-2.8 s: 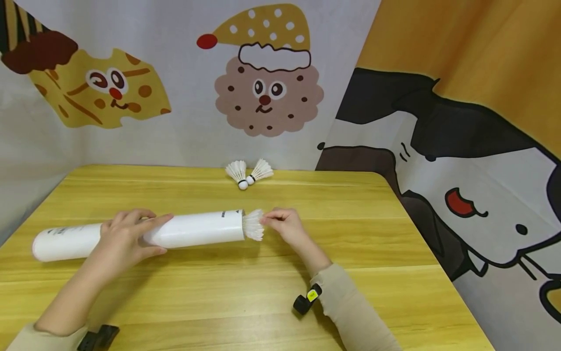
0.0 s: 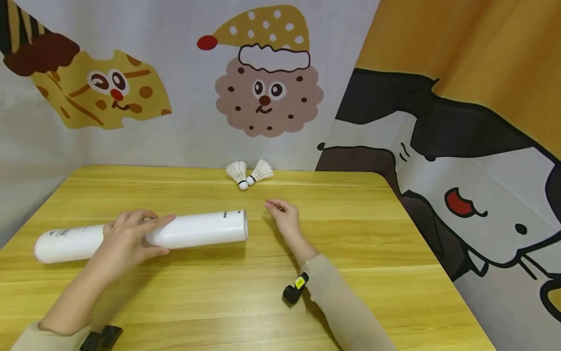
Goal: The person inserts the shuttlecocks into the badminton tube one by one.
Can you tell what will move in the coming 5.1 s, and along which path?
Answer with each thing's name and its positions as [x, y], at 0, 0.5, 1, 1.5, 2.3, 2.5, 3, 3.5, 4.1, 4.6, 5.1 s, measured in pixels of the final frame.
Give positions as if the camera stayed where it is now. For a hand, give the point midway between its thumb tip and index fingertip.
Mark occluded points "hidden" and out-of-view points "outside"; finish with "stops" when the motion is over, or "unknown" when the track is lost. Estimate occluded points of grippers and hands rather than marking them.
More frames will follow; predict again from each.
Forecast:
white feather shuttlecock: [259, 173] [259, 173] [259, 173] [259, 173] [255, 176] [256, 178] [254, 185] [259, 193] [264, 200] [271, 199] [271, 204]
right hand: [266, 203] [270, 190] [275, 176] [271, 172] [267, 181] [268, 183] [269, 187] [273, 194] [280, 201] [286, 202] [288, 209]

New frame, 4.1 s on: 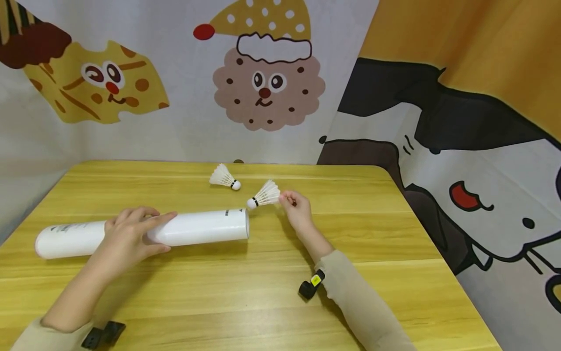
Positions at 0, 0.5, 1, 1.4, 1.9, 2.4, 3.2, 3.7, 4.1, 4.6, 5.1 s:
white feather shuttlecock: [265, 196] [271, 196] [271, 200] [265, 206] [256, 212] [251, 214] [248, 216] [248, 216] [249, 216] hidden hidden
right hand: [281, 197] [287, 198] [289, 205] [282, 211] [272, 218] [262, 226] [250, 231] stops

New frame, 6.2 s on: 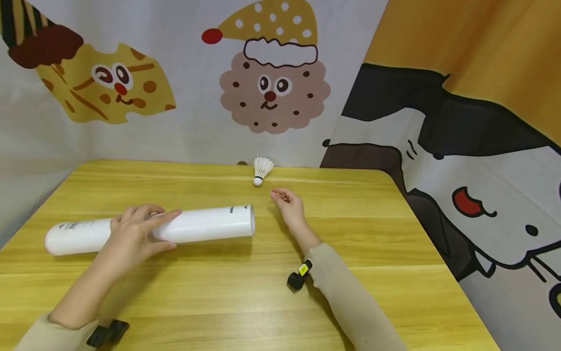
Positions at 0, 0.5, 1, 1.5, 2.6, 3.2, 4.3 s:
white feather shuttlecock: [262, 170] [262, 170] [262, 170] [261, 169] [256, 176] [254, 179] [263, 180]
right hand: [273, 192] [274, 180] [276, 165] [272, 160] [268, 174] [267, 181] [276, 184]

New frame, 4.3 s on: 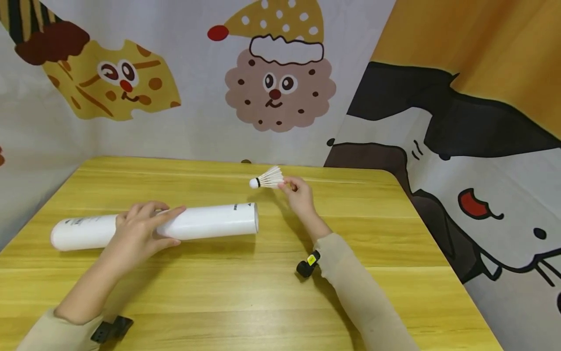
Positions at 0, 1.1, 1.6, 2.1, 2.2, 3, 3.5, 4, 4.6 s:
white feather shuttlecock: [268, 178] [281, 194] [281, 202] [272, 210] [271, 210] [265, 215] stops
right hand: [280, 183] [297, 203] [298, 212] [289, 221] [288, 221] [274, 230] [268, 232] [263, 233] [263, 233]

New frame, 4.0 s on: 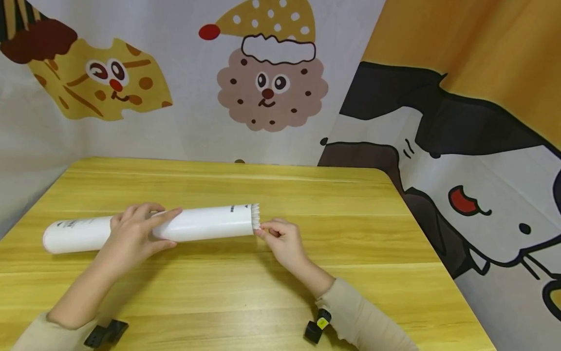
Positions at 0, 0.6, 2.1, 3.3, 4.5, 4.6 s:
right hand: [257, 232] [256, 232] [253, 235] [255, 235] [265, 222] [267, 221]

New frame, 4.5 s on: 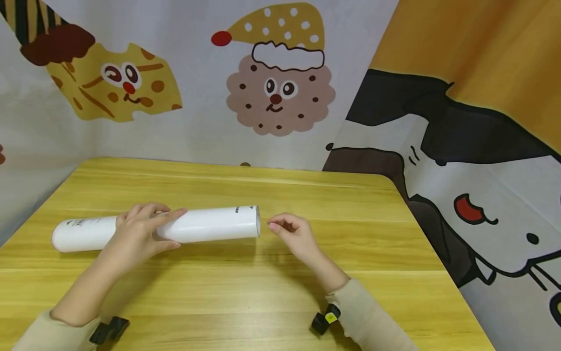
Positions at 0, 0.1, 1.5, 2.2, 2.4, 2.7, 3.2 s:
right hand: [270, 225] [272, 224] [308, 223] [320, 226] stops

